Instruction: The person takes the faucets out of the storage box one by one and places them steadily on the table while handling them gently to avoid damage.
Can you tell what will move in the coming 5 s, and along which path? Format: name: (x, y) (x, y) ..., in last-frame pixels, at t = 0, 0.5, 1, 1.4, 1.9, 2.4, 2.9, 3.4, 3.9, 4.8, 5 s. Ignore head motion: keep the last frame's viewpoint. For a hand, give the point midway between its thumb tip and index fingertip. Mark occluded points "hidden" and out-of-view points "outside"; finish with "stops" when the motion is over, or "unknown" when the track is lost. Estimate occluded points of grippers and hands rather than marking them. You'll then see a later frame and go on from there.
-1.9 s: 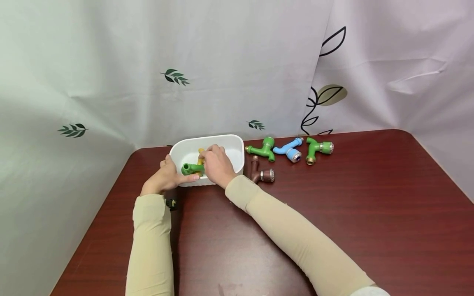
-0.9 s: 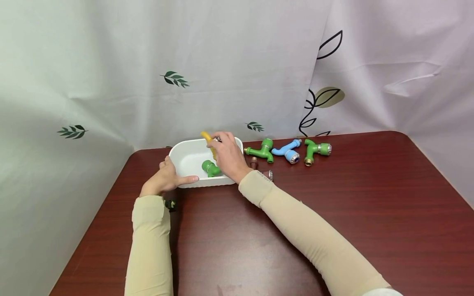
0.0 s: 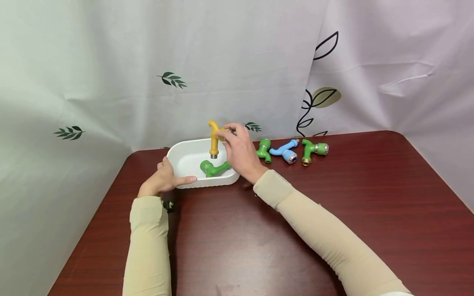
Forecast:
yellow faucet: (216, 137) (227, 138) (245, 141) (260, 145) (275, 155) (286, 168) (287, 175) (287, 176) (285, 175) (281, 175) (279, 177)
right hand: (216, 138) (229, 138) (248, 140) (264, 144) (280, 155) (290, 168) stops

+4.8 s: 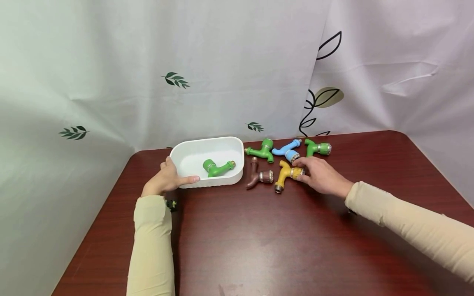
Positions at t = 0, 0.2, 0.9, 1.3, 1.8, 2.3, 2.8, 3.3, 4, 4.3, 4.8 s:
right hand: (294, 172) (292, 170) (265, 156) (245, 152) (228, 150) (207, 155) (203, 158) (203, 160) (202, 161) (202, 161) (204, 164)

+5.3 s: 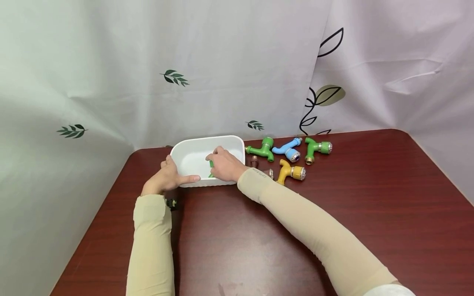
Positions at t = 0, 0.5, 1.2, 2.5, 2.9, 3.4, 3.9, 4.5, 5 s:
green faucet: (212, 167) (215, 169) (215, 165) (231, 161) (249, 159) (270, 162) (289, 167) (308, 173) (316, 176)
right hand: (206, 164) (206, 165) (208, 164) (229, 160) (250, 159) (273, 164) (295, 171) (316, 179) (324, 182)

